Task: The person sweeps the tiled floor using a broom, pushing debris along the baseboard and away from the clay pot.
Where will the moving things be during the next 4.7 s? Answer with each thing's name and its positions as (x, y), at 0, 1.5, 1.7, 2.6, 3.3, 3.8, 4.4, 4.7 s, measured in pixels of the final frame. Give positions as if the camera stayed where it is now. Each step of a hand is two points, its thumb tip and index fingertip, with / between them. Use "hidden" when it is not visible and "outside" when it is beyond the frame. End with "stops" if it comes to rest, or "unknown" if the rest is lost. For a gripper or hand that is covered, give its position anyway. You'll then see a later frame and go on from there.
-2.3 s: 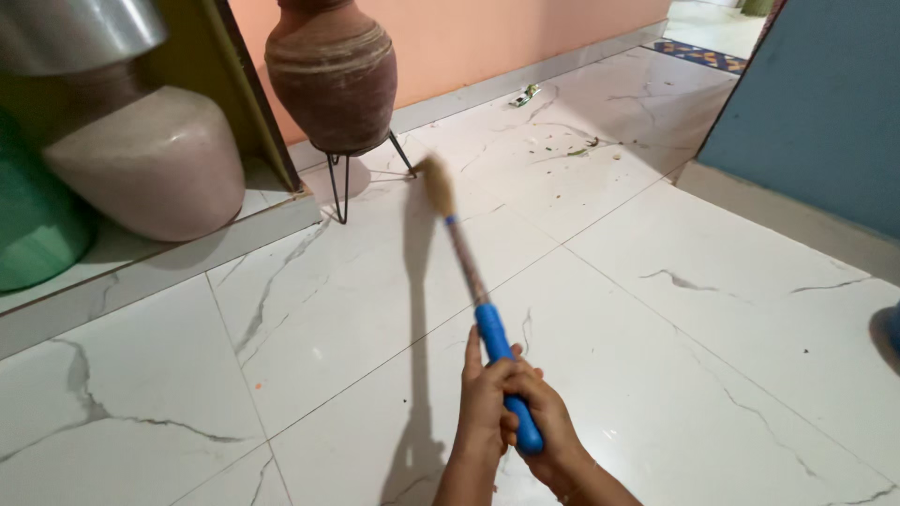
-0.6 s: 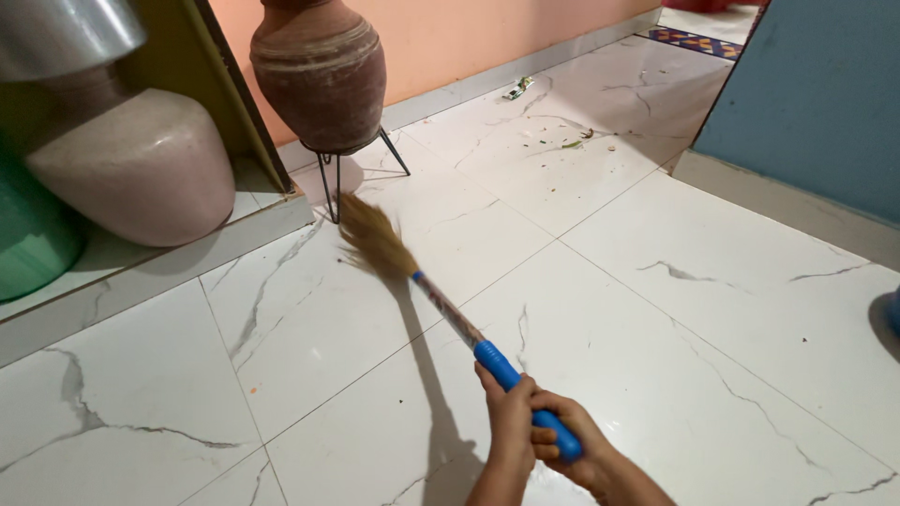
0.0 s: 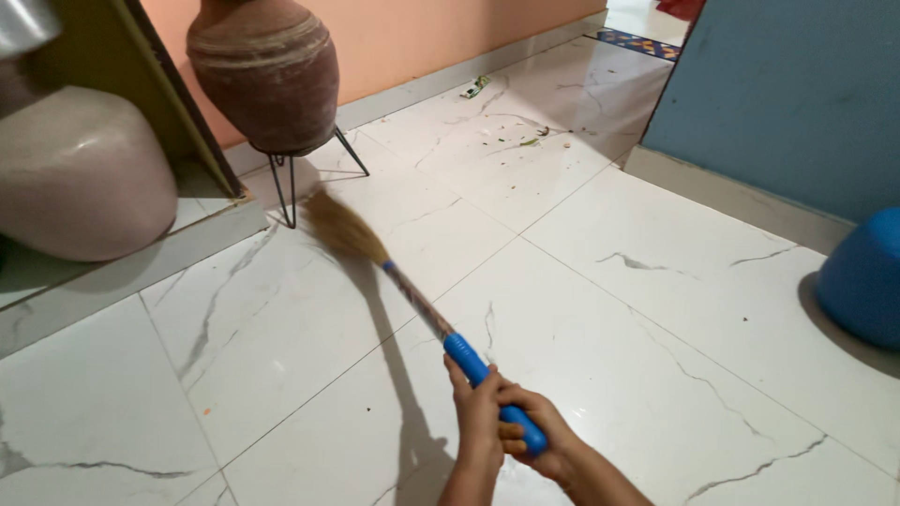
grass broom with blue handle: (418, 301) (499, 299) (539, 285) (489, 262) (439, 278) (413, 287) (442, 290) (468, 281)
left hand: (494, 372)/(447, 357) (477, 368)/(480, 360) (473, 366)/(476, 358) (505, 364)/(484, 365) (464, 355)/(476, 352) (454, 350)/(467, 345) (487, 364)/(489, 352) (518, 379)/(515, 364)
right hand: (500, 395)/(490, 389) (543, 414)/(536, 391) (587, 377)/(590, 383) (524, 354)/(515, 338) (460, 368)/(460, 375) (451, 365)/(452, 369) (482, 379)/(485, 388) (516, 397)/(509, 387)

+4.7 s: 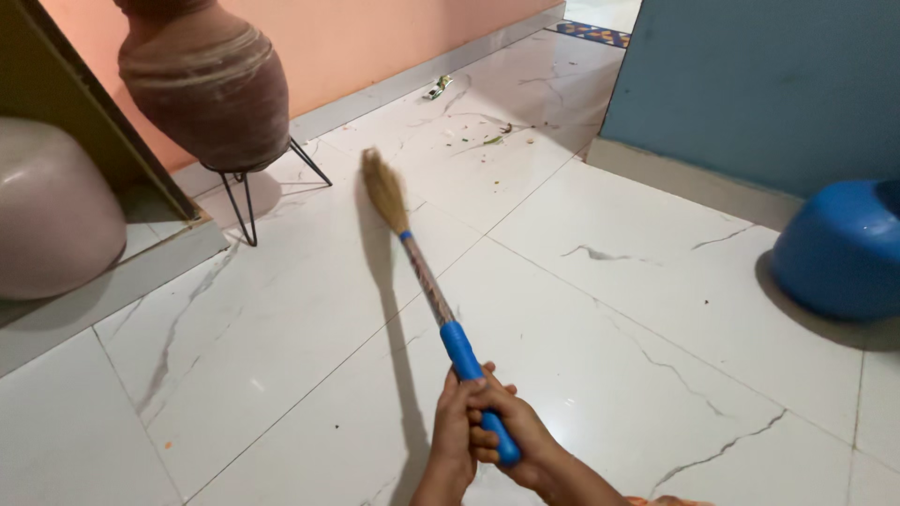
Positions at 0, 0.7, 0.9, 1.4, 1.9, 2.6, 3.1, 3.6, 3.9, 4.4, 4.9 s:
grass broom with blue handle: (427, 281) (452, 317) (478, 303) (499, 290) (494, 290) (496, 292) (440, 300) (421, 281) (343, 230) (276, 232) (224, 225)
left hand: (480, 376)/(480, 362) (541, 381)/(474, 371) (556, 371)/(491, 354) (557, 356)/(497, 329) (559, 362)/(504, 329) (579, 373)/(514, 339) (516, 337)/(458, 335) (487, 316)/(493, 328) (394, 253)/(400, 265) (348, 251)/(310, 261) (229, 276)/(263, 274)
right hand: (477, 395)/(471, 385) (539, 394)/(543, 405) (561, 389)/(567, 402) (571, 366)/(577, 378) (571, 373)/(581, 383) (578, 381)/(565, 382) (527, 333)/(512, 326) (501, 306)/(484, 298) (404, 281)/(390, 267) (359, 269)/(360, 272) (272, 275)/(276, 281)

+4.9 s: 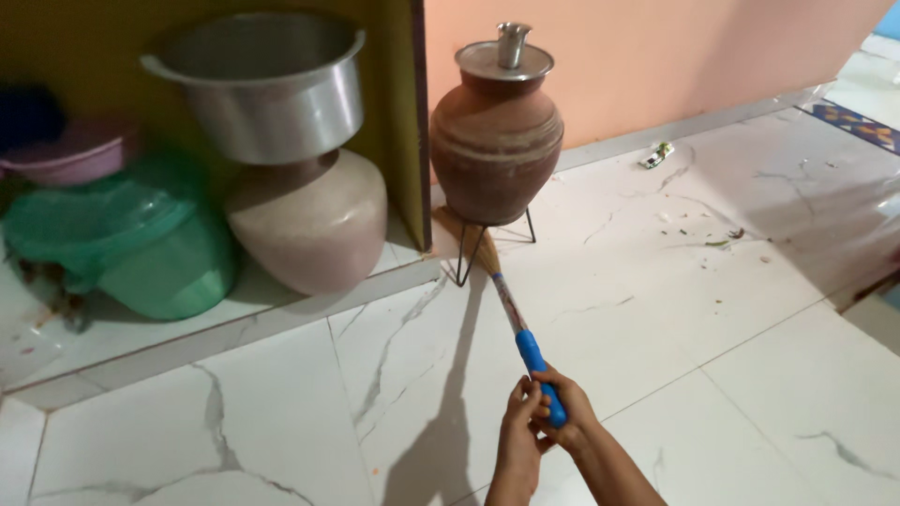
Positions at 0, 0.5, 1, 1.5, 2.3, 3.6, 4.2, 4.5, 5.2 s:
grass broom with blue handle: (509, 305) (494, 327) (537, 324) (629, 347) (793, 293) (646, 321) (831, 311) (827, 351) (792, 310)
left hand: (533, 382)/(544, 377) (514, 402)/(518, 389) (500, 428)/(506, 411) (594, 414)/(577, 403) (747, 362)/(731, 364) (716, 380)/(682, 367) (789, 393)/(762, 367) (790, 414)/(777, 407) (790, 412)/(755, 386)
right hand: (538, 370)/(537, 375) (526, 417)/(520, 386) (550, 420)/(553, 382) (650, 418)/(633, 421) (843, 379)/(813, 364) (702, 394)/(695, 393) (771, 395)/(773, 377) (775, 412)/(766, 395) (788, 413)/(776, 380)

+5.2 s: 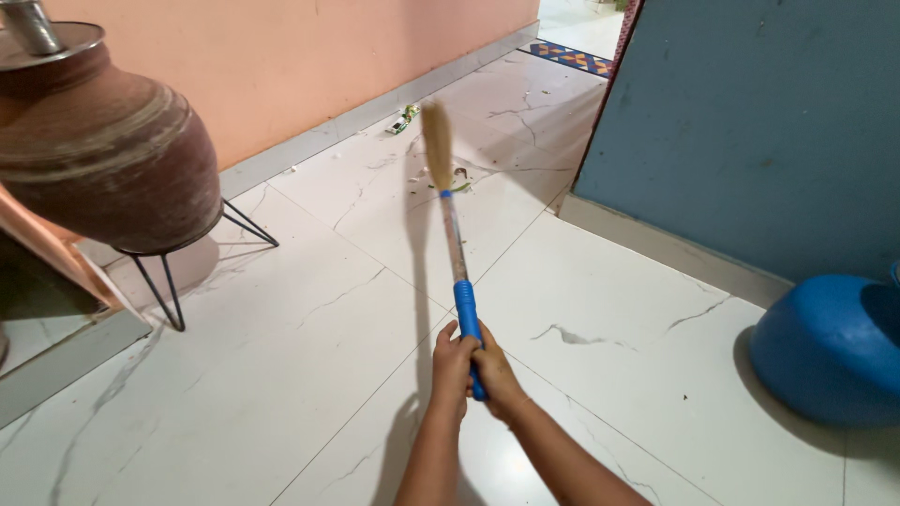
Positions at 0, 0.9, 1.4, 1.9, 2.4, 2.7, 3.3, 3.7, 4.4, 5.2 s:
grass broom with blue handle: (454, 240) (484, 308) (539, 244) (370, 290) (419, 245) (303, 261) (329, 259) (345, 257) (370, 286) (381, 279)
left hand: (476, 344)/(458, 326) (472, 348)/(464, 340) (473, 350)/(467, 341) (431, 332)/(447, 346) (425, 340)/(417, 333) (388, 337)/(367, 327) (354, 342)/(361, 347) (381, 331)/(395, 342) (426, 323)/(441, 338) (430, 328)/(428, 334)
right hand: (470, 347)/(463, 315) (573, 396)/(586, 395) (570, 328)/(588, 342) (439, 340)/(445, 358) (419, 329)/(411, 346) (376, 324)/(374, 338) (396, 332)/(399, 335) (392, 343)/(388, 331) (445, 321)/(447, 333) (429, 340)/(424, 352)

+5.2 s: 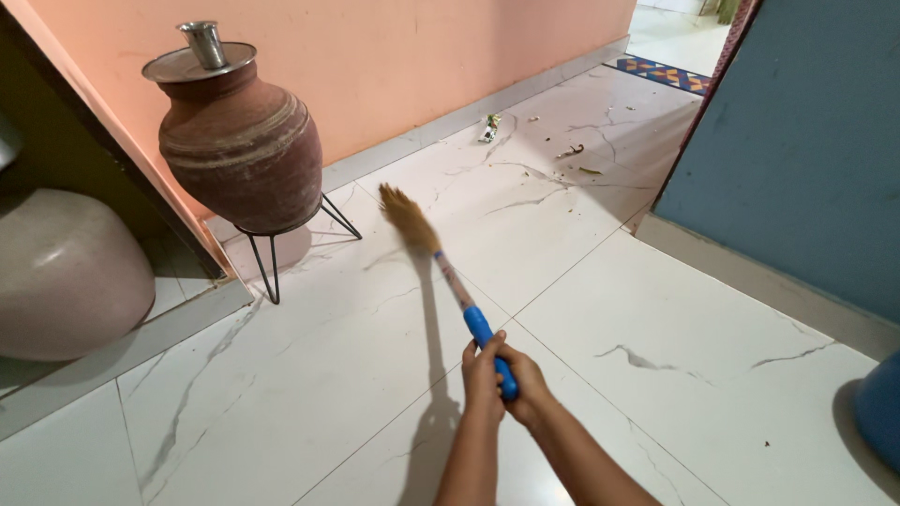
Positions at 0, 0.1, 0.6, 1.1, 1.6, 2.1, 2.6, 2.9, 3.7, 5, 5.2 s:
grass broom with blue handle: (454, 282) (470, 274) (450, 279) (462, 240) (514, 226) (575, 263) (547, 248) (538, 277) (488, 262) (455, 231) (425, 275)
left hand: (496, 331)/(492, 338) (497, 336)/(492, 334) (514, 331)/(475, 323) (511, 312)/(487, 306) (499, 312)/(492, 305) (506, 318)/(503, 311) (475, 320)/(475, 314) (473, 321)/(475, 315) (453, 318)/(454, 318) (470, 303)/(490, 315) (456, 307)/(461, 306)
right hand: (493, 344)/(487, 354) (490, 344)/(480, 343) (493, 332)/(487, 342) (505, 318)/(492, 317) (508, 320)/(519, 298) (540, 319)/(544, 314) (543, 300)/(543, 302) (495, 341)/(508, 324) (595, 287)/(555, 282) (493, 328)/(483, 296) (516, 311)/(520, 318)

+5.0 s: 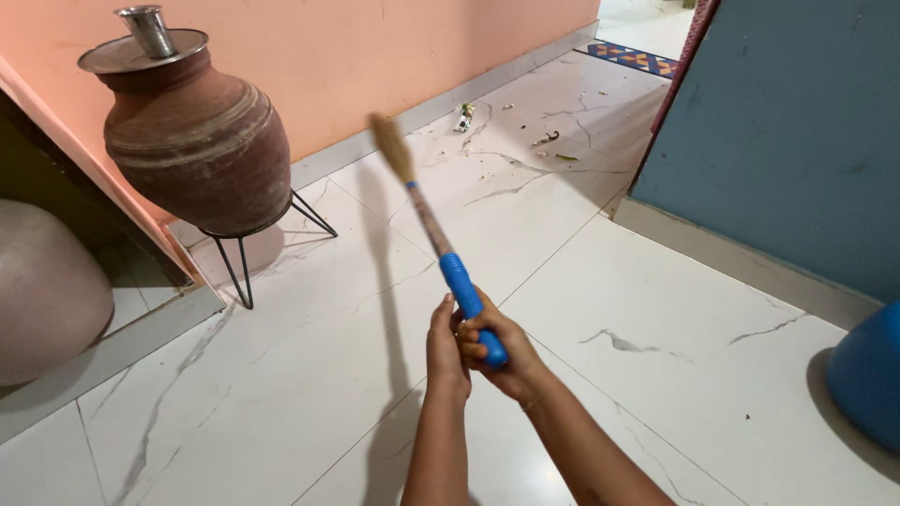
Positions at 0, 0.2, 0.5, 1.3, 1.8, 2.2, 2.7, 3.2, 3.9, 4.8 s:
grass broom with blue handle: (429, 222) (400, 270) (432, 247) (423, 224) (449, 248) (421, 242) (410, 288) (454, 242) (457, 269) (451, 254)
left hand: (449, 297)/(470, 308) (435, 302)/(440, 300) (438, 304)/(437, 304) (427, 310)/(429, 310) (426, 299)/(440, 295) (418, 298)/(447, 292) (457, 324)/(443, 317) (493, 326)/(477, 289) (493, 327)/(485, 312) (483, 326)/(456, 294)
right hand: (474, 323)/(462, 289) (497, 303)/(502, 310) (457, 342)/(457, 306) (448, 345)/(454, 293) (507, 297)/(507, 308) (455, 355)/(461, 296) (474, 308)/(489, 291) (478, 305)/(477, 293) (492, 315)/(484, 330) (477, 305)/(473, 319)

